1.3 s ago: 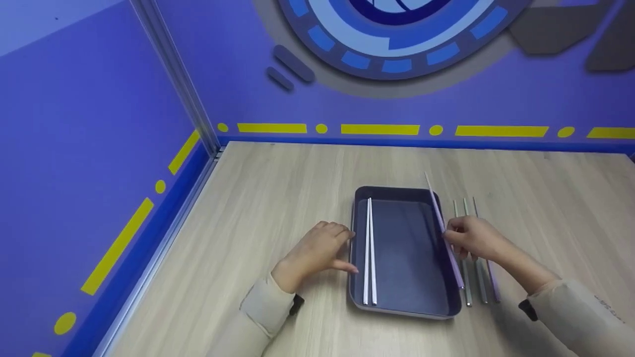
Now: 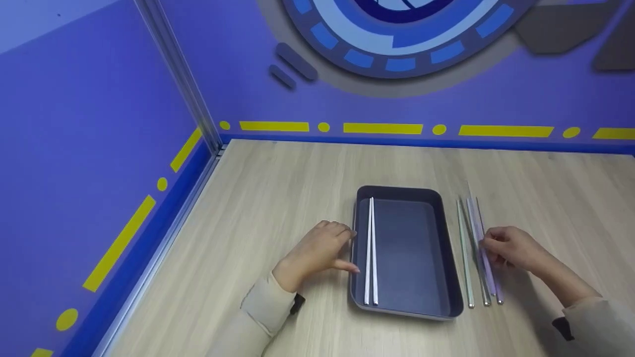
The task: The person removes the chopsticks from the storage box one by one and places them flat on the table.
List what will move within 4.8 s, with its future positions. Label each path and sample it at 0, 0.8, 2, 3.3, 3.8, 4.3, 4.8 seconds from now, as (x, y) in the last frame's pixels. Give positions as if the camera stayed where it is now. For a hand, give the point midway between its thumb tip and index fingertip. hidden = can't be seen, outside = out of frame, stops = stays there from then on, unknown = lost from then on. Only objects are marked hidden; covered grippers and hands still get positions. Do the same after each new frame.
purple chopstick: (481, 239) (498, 245) stops
right hand: (487, 251) (502, 258) (503, 262) (479, 231) (446, 239) (416, 250) (393, 262)

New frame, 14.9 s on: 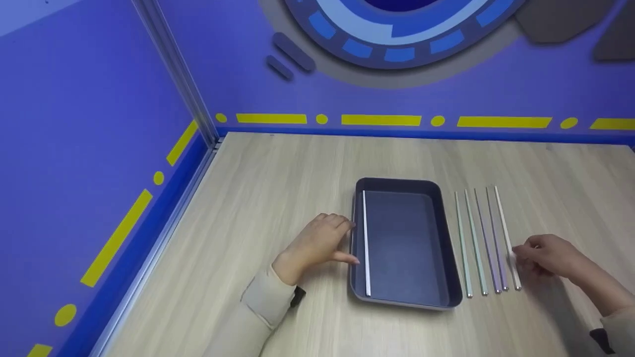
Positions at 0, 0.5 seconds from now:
right hand: (520, 261) (512, 242)

